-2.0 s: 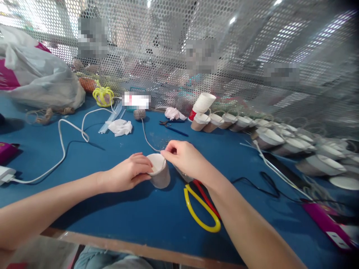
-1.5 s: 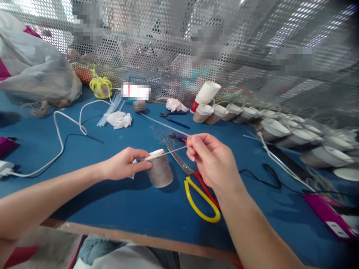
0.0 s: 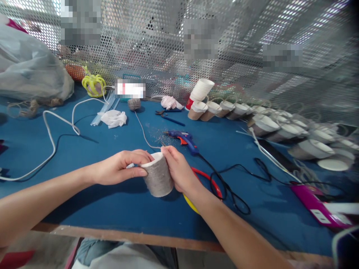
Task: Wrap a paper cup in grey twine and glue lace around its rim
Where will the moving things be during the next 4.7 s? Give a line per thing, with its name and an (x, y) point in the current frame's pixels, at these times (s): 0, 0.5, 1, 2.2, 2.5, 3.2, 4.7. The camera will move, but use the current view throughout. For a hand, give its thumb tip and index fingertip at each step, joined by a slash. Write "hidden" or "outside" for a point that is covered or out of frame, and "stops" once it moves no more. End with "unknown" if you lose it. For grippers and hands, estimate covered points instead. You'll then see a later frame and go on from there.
twine-wrapped paper cup: (158, 176) (159, 172) (153, 174) (154, 168) (153, 168) (157, 169) (153, 159)
blue hot glue gun: (184, 140) (184, 140) (184, 140) (184, 140) (184, 140) (184, 140) (187, 161)
grey twine strand: (146, 139) (145, 138) (144, 138) (144, 133) (144, 134) (141, 135) (137, 129)
left hand: (149, 172)/(145, 180) (150, 173)/(148, 174) (152, 174)/(148, 172) (149, 168)/(149, 170) (150, 168)/(146, 172) (149, 165)/(146, 170) (146, 155)/(142, 160)
right hand: (161, 145)/(161, 155) (161, 144)/(161, 154) (160, 145)/(160, 153) (162, 148)/(163, 155) (160, 149)/(162, 156) (159, 143)/(156, 145) (177, 169)/(182, 176)

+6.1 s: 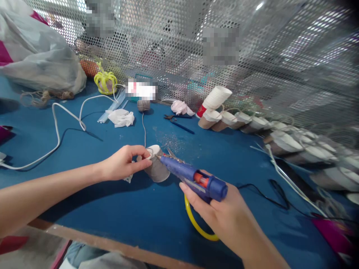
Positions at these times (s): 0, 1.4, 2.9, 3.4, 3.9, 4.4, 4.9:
blue hot glue gun: (194, 178) (197, 174) (196, 179) (192, 181) (188, 181) (201, 177) (201, 171)
right hand: (183, 186)/(189, 192) (184, 181)/(186, 189) (184, 186)/(200, 208) (181, 188)/(187, 201) (179, 188)/(188, 203) (187, 182)/(200, 202) (187, 177)/(201, 195)

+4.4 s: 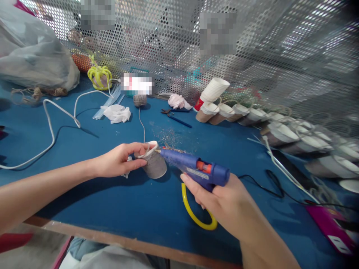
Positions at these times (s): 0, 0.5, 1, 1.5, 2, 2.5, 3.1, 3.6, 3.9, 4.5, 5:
twine-wrapped paper cup: (154, 161) (154, 161) (155, 161) (155, 161) (155, 161) (155, 161) (154, 164) (155, 168) (153, 163) (149, 168) (148, 168)
blue hot glue gun: (196, 168) (196, 162) (197, 162) (197, 163) (197, 162) (201, 164) (190, 139) (192, 142) stops
grey twine strand: (143, 126) (143, 126) (143, 126) (143, 126) (143, 126) (143, 126) (143, 126) (141, 125) (157, 117) (164, 127) (162, 127)
left hand: (146, 161)/(139, 162) (146, 161)/(141, 163) (146, 162)/(139, 164) (146, 162)/(140, 163) (146, 162)/(140, 164) (146, 162)/(139, 163) (145, 167)/(138, 168) (147, 174)/(142, 177) (145, 164)/(143, 166) (147, 161)/(143, 164) (147, 162)/(143, 164)
right hand: (183, 174)/(196, 193) (183, 169)/(197, 187) (184, 170)/(195, 185) (183, 170)/(197, 187) (183, 171)/(198, 188) (186, 170)/(200, 190) (188, 137)/(193, 146) (140, 140)/(147, 151) (164, 128)/(167, 135) (191, 143)/(191, 153) (192, 142)/(193, 153)

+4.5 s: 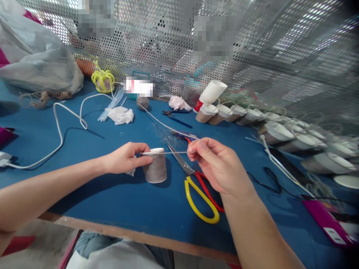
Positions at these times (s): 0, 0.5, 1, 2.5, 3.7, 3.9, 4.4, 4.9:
twine-wrapped paper cup: (155, 166) (154, 166) (158, 168) (163, 183) (158, 159) (159, 159) (162, 176) (162, 175)
grey twine strand: (168, 128) (167, 127) (163, 131) (155, 135) (150, 128) (150, 128) (145, 136) (145, 123)
left hand: (153, 159)/(148, 163) (153, 160)/(149, 163) (154, 163)/(152, 166) (154, 179)/(150, 180) (154, 165)/(152, 162) (153, 164)/(151, 166) (157, 174)/(155, 177) (157, 171)/(154, 178)
right hand: (195, 141)/(194, 151) (195, 141)/(196, 151) (189, 139)/(189, 150) (163, 149)/(166, 161) (149, 169)/(157, 145) (151, 166)/(156, 145) (163, 151)/(161, 152) (173, 141)/(168, 138)

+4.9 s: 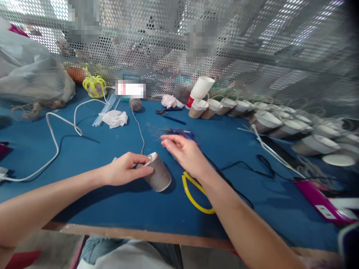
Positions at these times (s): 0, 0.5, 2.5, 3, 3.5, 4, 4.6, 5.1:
twine-wrapped paper cup: (158, 173) (154, 154) (152, 154) stops
blue hot glue gun: (182, 134) (185, 134) (177, 155) (177, 157) (182, 154) stops
left hand: (153, 169)/(151, 176) (148, 156)/(143, 165) (147, 155)/(147, 151) (147, 157)/(145, 152) (147, 157)/(144, 153) (147, 159)/(140, 158) stops
right hand: (166, 139)/(161, 137) (188, 143)/(187, 139) (172, 163)/(180, 170) (172, 166)/(182, 173) (175, 162)/(181, 166) (176, 162)/(177, 167) (174, 161)/(183, 168) (173, 165)/(180, 171)

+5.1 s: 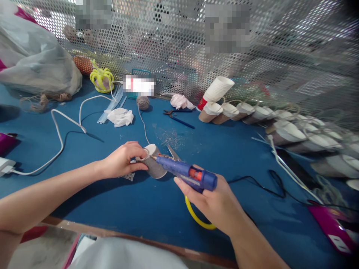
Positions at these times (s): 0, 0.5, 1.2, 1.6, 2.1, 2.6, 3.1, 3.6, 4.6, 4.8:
twine-wrapped paper cup: (154, 163) (155, 162) (155, 162) (155, 162) (153, 161) (150, 161) (149, 168) (150, 175) (155, 178) (152, 178)
blue hot glue gun: (187, 173) (191, 166) (190, 169) (189, 160) (193, 141) (194, 147) stops
grey twine strand: (144, 128) (144, 128) (144, 128) (144, 128) (144, 128) (144, 128) (152, 132) (153, 134) (151, 138) (154, 136)
left hand: (149, 167)/(144, 166) (149, 168)/(143, 166) (148, 168)/(143, 166) (148, 168)/(144, 166) (148, 168)/(143, 166) (146, 171)/(148, 170) (148, 167)/(146, 165) (148, 173)/(145, 172) (147, 178)/(145, 176) (148, 180)/(143, 175)
right hand: (177, 179)/(184, 186) (179, 171)/(186, 180) (178, 176)/(194, 191) (177, 167)/(191, 184) (191, 142)/(192, 152) (152, 149)/(151, 158) (167, 149)/(172, 157) (169, 156)/(174, 165) (169, 156)/(171, 163) (165, 156)/(164, 161)

